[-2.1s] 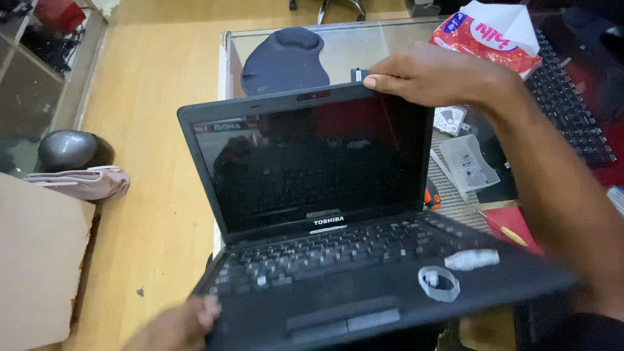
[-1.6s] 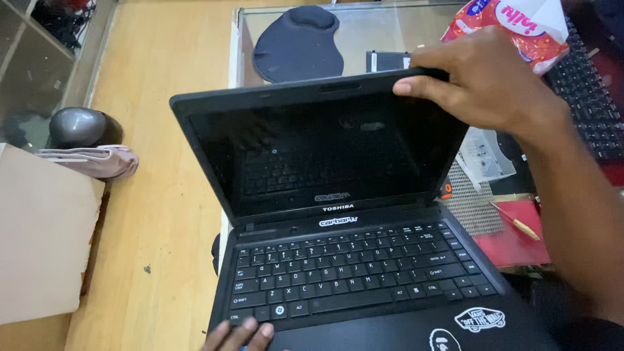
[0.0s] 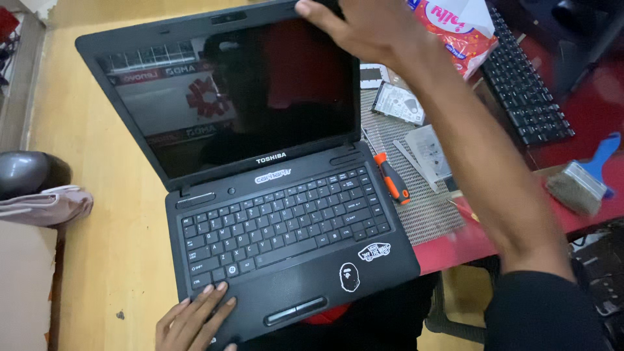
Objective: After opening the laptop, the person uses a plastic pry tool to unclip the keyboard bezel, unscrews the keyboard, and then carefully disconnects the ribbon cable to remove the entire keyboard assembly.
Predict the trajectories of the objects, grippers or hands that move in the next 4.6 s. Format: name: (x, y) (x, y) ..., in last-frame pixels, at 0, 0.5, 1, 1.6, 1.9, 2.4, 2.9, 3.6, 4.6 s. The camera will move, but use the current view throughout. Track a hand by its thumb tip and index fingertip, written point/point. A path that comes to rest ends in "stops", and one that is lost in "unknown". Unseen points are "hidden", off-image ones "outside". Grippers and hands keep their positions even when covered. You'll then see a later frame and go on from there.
flat silver pry tool: (413, 164) (413, 164) (404, 172) (414, 173) (465, 197) (421, 189) (389, 183) (370, 174) (373, 176)
left hand: (237, 337)/(234, 298) (279, 329)/(281, 301) (352, 302)/(354, 290) (352, 295)/(356, 289) (347, 302)/(353, 291) (346, 249)/(340, 185) (355, 242)/(351, 184) (352, 228)/(357, 186) (344, 195)/(354, 190)

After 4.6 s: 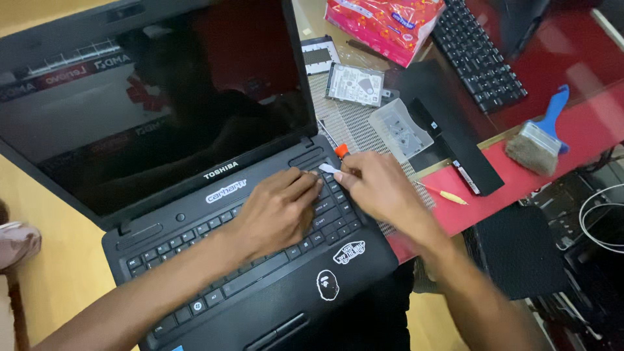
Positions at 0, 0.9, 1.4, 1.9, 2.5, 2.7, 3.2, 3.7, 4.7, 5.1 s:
flat silver pry tool: (336, 173) (349, 162) (320, 153) (324, 154) (296, 142) (366, 136) (569, 179) (528, 161) (427, 168) (382, 170)
thin black keyboard bezel strip: (228, 208) (228, 208) (223, 205) (239, 200) (250, 187) (291, 175) (498, 124) (464, 147) stops
orange and black screwdriver: (342, 152) (342, 152) (342, 152) (342, 152) (342, 152) (342, 152) (342, 152) (342, 152) (345, 147) (395, 105)
left hand: (308, 201)/(318, 192) (296, 174)/(295, 167) (271, 183)/(273, 176) (214, 229)/(212, 214) (175, 233)/(179, 212) (210, 237)/(185, 196) (161, 245)/(151, 215) (142, 298)/(126, 272) (195, 319)/(162, 290) (257, 303)/(215, 249)
right hand: (341, 174)/(346, 189) (338, 169)/(345, 172) (310, 172)/(313, 160) (307, 163)/(319, 169) (287, 155)/(299, 156) (347, 145)/(359, 168) (547, 168)/(547, 168) (523, 167)/(524, 157) (359, 164)/(359, 142) (428, 82)/(431, 86)

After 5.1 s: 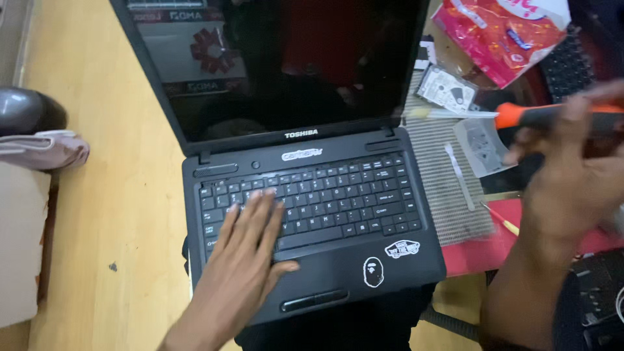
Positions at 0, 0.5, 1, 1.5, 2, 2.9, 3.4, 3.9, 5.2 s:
orange and black screwdriver: (517, 116) (374, 138) (339, 144) (313, 127) (318, 123) (318, 121) (342, 108) (267, 109) (231, 134)
left hand: (302, 266)/(283, 203) (316, 258)/(306, 186) (301, 236)/(302, 186) (316, 153)/(323, 146) (325, 162)/(313, 163) (326, 163)/(318, 161) (284, 176)/(298, 161) (230, 165)/(221, 160) (217, 173)/(222, 173)
right hand: (571, 100)/(568, 106) (389, 105)/(405, 107) (339, 151)/(342, 121) (332, 121)/(281, 106) (417, 47)/(407, 90) (391, 65)/(373, 85) (342, 76)/(343, 68) (249, 62)/(261, 68) (171, 120)/(178, 118)

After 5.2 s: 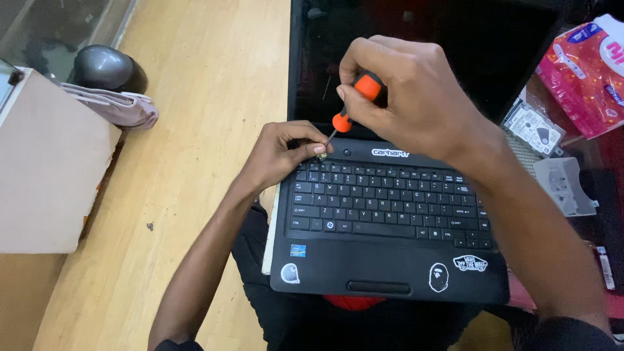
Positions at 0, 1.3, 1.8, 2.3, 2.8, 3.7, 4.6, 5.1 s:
orange and black screwdriver: (345, 119) (310, 130) (362, 154) outside outside outside (595, 212) (572, 214)
left hand: (328, 148)/(332, 150) (333, 146)/(323, 150) (345, 151)/(322, 152) (345, 154)/(351, 156) (504, 172)/(512, 169) (563, 174)/(554, 176) (417, 200)/(409, 175) (420, 177)/(393, 164)

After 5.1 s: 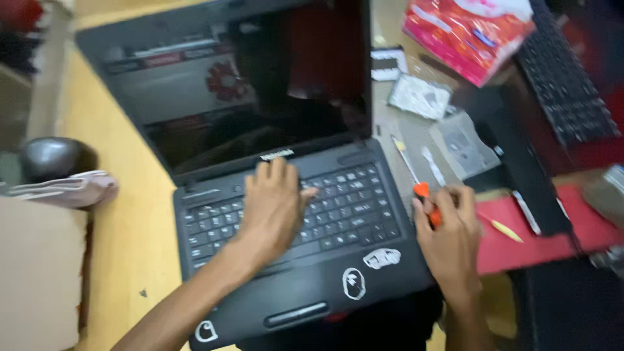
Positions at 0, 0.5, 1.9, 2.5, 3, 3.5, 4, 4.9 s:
black laptop keyboard: (291, 217) (291, 217) (285, 214) (286, 199) (279, 190) stops
left hand: (315, 187)/(290, 181) (299, 203)/(295, 184) (303, 259)/(292, 180) (288, 245)/(283, 172) (283, 229)/(281, 175) (280, 247)/(277, 179) (273, 244)/(289, 180) (256, 285)/(238, 225)
right hand: (418, 201)/(432, 214) (365, 200)/(361, 172) (342, 157)/(346, 160) (357, 169)/(348, 141) (340, 180)/(335, 165) (298, 241)/(301, 225) (299, 240)/(291, 224) (476, 191)/(472, 189)

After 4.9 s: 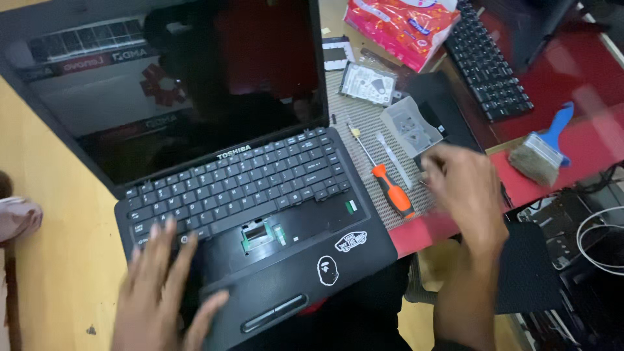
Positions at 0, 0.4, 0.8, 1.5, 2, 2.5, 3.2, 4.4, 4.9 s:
black laptop keyboard: (239, 190) (239, 190) (239, 190) (239, 190) (239, 190) (239, 190) (239, 190) (246, 195) (219, 179)
small yellow-handled pick tool: hidden hidden (400, 176) (429, 173) (285, 226) (274, 236) (243, 242) (278, 248) (469, 204)
left hand: (227, 293)/(197, 233) (215, 309)/(203, 281) (207, 313)/(200, 285) (209, 311)/(199, 284) (242, 297)/(237, 253) (259, 290)/(241, 250) (241, 287)/(223, 245) (249, 232)/(233, 178) (247, 232)/(198, 161)
right hand: (426, 165)/(422, 164) (452, 192)/(454, 186) (398, 188)/(393, 148) (418, 180)/(427, 140) (278, 235)/(270, 230) (271, 242)/(267, 239) (243, 251)/(242, 249) (267, 240)/(255, 238) (454, 183)/(440, 167)

